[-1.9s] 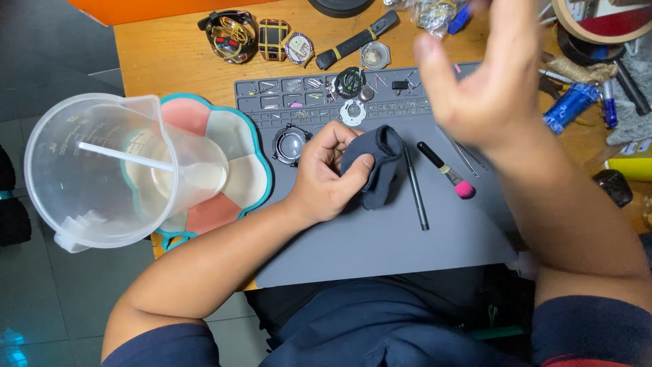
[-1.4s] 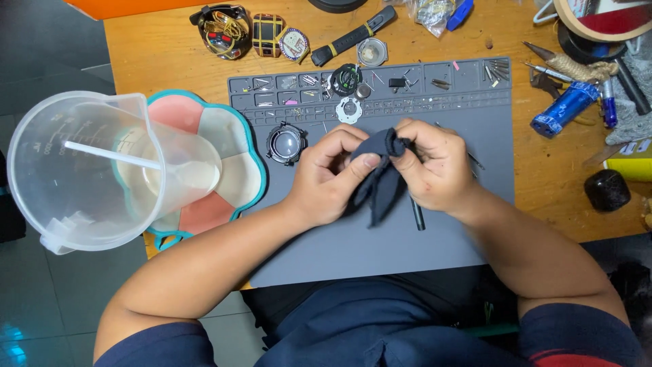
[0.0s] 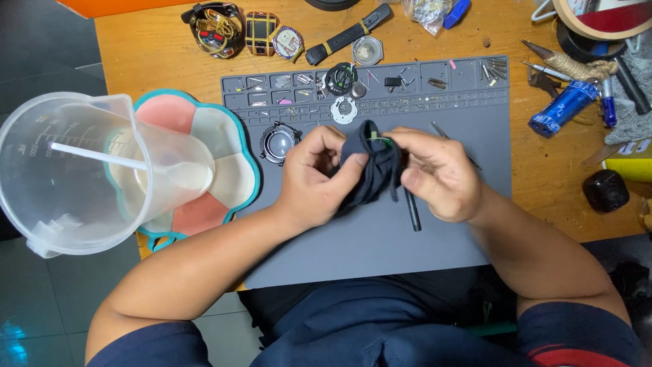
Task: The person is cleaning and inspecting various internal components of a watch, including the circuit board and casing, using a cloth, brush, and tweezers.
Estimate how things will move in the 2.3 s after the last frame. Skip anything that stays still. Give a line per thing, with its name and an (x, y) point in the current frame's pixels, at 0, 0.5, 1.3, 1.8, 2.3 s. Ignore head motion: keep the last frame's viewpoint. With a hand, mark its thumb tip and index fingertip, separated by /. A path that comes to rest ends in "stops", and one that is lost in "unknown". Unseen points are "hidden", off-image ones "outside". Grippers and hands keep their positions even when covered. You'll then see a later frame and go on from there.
dark navy cleaning cloth: (373, 165) (379, 177) (383, 183) (377, 175) (381, 177)
round green circuit board: (379, 141) (382, 147) (386, 157) hidden hidden
left hand: (360, 154)/(351, 157) (368, 164)/(367, 164) (374, 169)/(378, 148) (366, 160)/(368, 152) (372, 164)/(373, 158)
right hand: (399, 167)/(376, 156) (385, 153)/(394, 167) (385, 169)/(400, 145) (388, 154)/(384, 142) (384, 150)/(384, 159)

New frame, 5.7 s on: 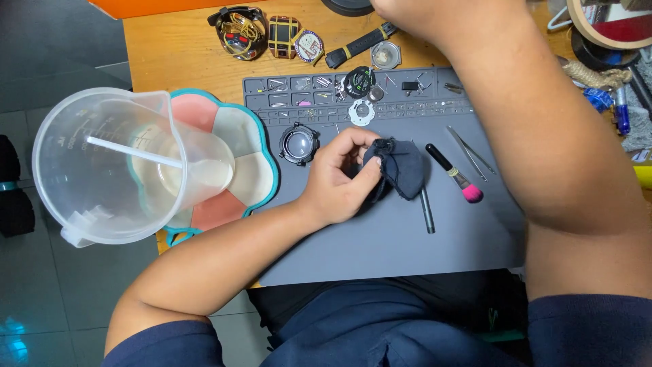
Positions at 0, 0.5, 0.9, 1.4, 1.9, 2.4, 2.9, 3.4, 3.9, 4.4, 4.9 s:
dark navy cleaning cloth: (397, 168) (395, 168) (395, 166) (398, 175) (414, 175) (408, 170) (408, 182) (411, 177) (409, 177) (410, 183) (411, 185)
round green circuit board: hidden hidden hidden (401, 160) (407, 155) (412, 150) (413, 154) (415, 158) (417, 161) (417, 166) (413, 162)
left hand: (376, 158)/(381, 147) (377, 157)/(382, 147) (377, 159)/(380, 149) (393, 167)/(398, 161) (404, 175)/(400, 170) (397, 163)/(394, 162) (397, 165)/(396, 164) (392, 165)/(397, 159) (377, 162)/(394, 167) (391, 168)/(403, 158) (403, 171)/(403, 157)

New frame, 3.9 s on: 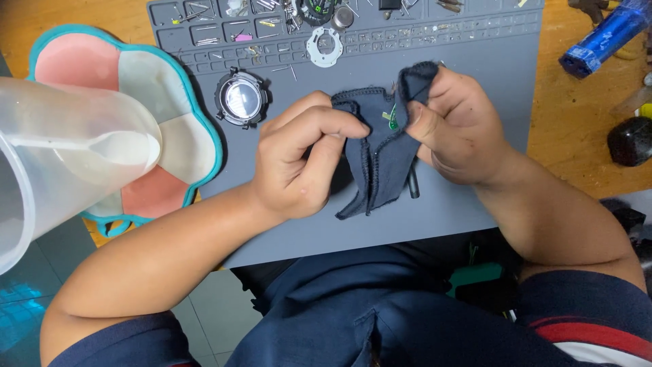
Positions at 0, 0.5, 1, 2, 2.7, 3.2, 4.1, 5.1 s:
dark navy cleaning cloth: (381, 143) (383, 153) (385, 154) (387, 115) (391, 92) (400, 102) (395, 127) (407, 110)
round green circuit board: (392, 119) (391, 127) (386, 120) (400, 101) (402, 143) (397, 161) hidden (369, 106)
left hand: (335, 124)/(360, 130) (354, 135)/(370, 117) (373, 135)/(372, 115) (350, 121)/(358, 112) (355, 146)/(362, 143) (360, 163)/(367, 161) (355, 133)/(361, 120) (349, 117)/(356, 109)
right hand: (403, 111)/(393, 106) (410, 115)/(405, 134) (403, 110)/(394, 129) (399, 108)/(395, 89) (408, 126)/(423, 129) (414, 144)/(421, 155) (423, 98)/(397, 106) (448, 83)/(435, 67)

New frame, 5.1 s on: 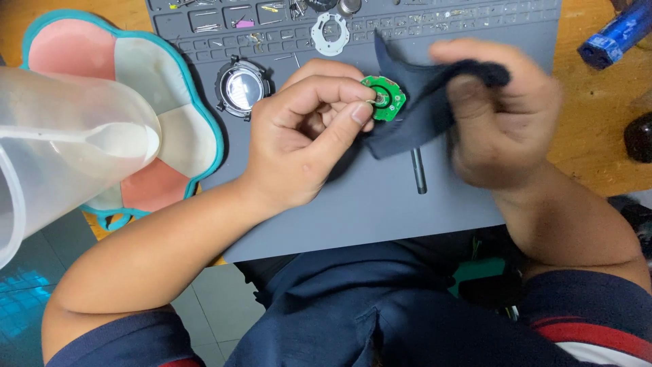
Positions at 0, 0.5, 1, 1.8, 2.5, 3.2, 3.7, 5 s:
dark navy cleaning cloth: (420, 102) (541, 85) (557, 81) stops
round green circuit board: (383, 98) (381, 99) (380, 99) (376, 101) (376, 102) (385, 104) (397, 101) (397, 96)
left hand: (361, 110)/(368, 101) (364, 111)/(372, 101) (366, 106)/(381, 91) (363, 102)/(375, 77) (366, 113)/(357, 63) (369, 120)/(371, 102) (389, 130)/(384, 120) (391, 120)/(386, 123)
right hand: (468, 73)/(453, 56) (499, 83)/(526, 36) (392, 84)/(381, 92) (424, 63)/(406, 69) (397, 94)/(399, 99) (398, 104)/(417, 93) (401, 115)/(427, 89) (407, 117)/(430, 94)

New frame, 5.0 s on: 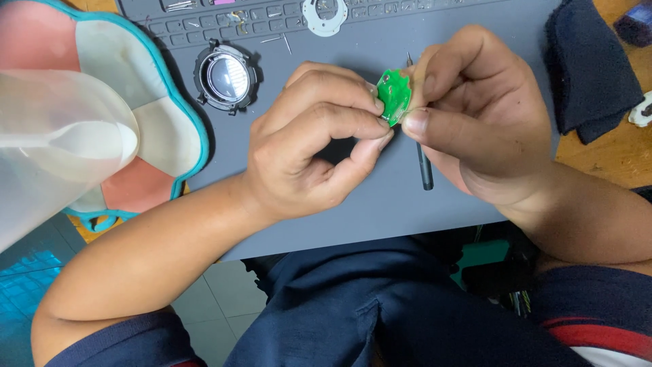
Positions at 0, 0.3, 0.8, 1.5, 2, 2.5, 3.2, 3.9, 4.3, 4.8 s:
round green circuit board: (394, 97) (393, 96) (390, 97) (393, 109) (393, 123) (391, 116) (390, 114) (390, 100) (381, 108) (377, 107)
left hand: (387, 126)/(381, 131) (384, 125)/(383, 130) (381, 129)/(386, 130) (388, 138)/(388, 135) (392, 149)/(382, 159) (387, 146)/(395, 144) (381, 151)/(387, 143) (371, 124)/(375, 111) (358, 98)/(372, 83) (353, 94)/(373, 81)
right hand: (407, 121)/(436, 94) (407, 125)/(434, 94) (408, 128)/(435, 98) (405, 138)/(448, 123) (401, 150)/(448, 130) (406, 147)/(453, 134) (405, 142)/(444, 127) (393, 91)/(401, 82) (398, 86)/(392, 72) (397, 86)/(391, 78)

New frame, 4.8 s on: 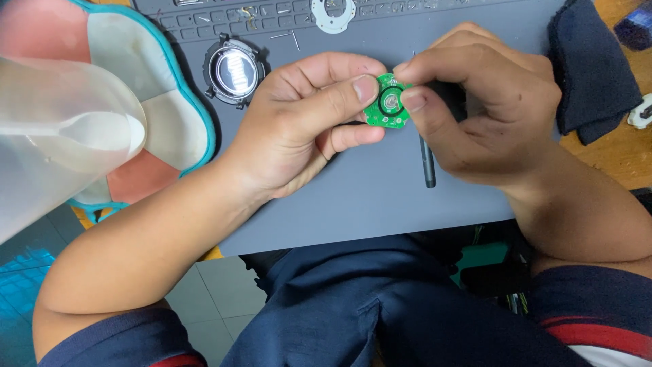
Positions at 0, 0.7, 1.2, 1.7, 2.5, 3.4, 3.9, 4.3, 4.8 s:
dark navy cleaning cloth: (593, 71) (593, 71) (593, 71) (593, 71) (593, 71) (593, 71) (573, 61) (482, 75) (471, 103)
round green circuit board: (388, 101) (387, 100) (387, 106) (401, 131) (397, 129) (406, 136) (374, 130) (374, 141) hidden
white plastic movement holder: (642, 112) (642, 112) (642, 112) (642, 112) (642, 112) outside (587, 132) (477, 140) (447, 205)
left hand: (366, 87)/(384, 77) (368, 93)/(381, 74) (382, 115)/(378, 100) (384, 127)/(396, 119) (386, 131)/(383, 129) (398, 127)/(385, 123) (362, 115)/(351, 114) (366, 133)/(361, 129) (410, 212)/(413, 212)
right hand: (409, 81)/(403, 73) (406, 86)/(427, 58) (411, 121)/(411, 115) (409, 130)/(425, 145) (414, 147)/(413, 144) outside (578, 148)/(616, 75) (474, 171)/(499, 72) (454, 228)/(469, 144)

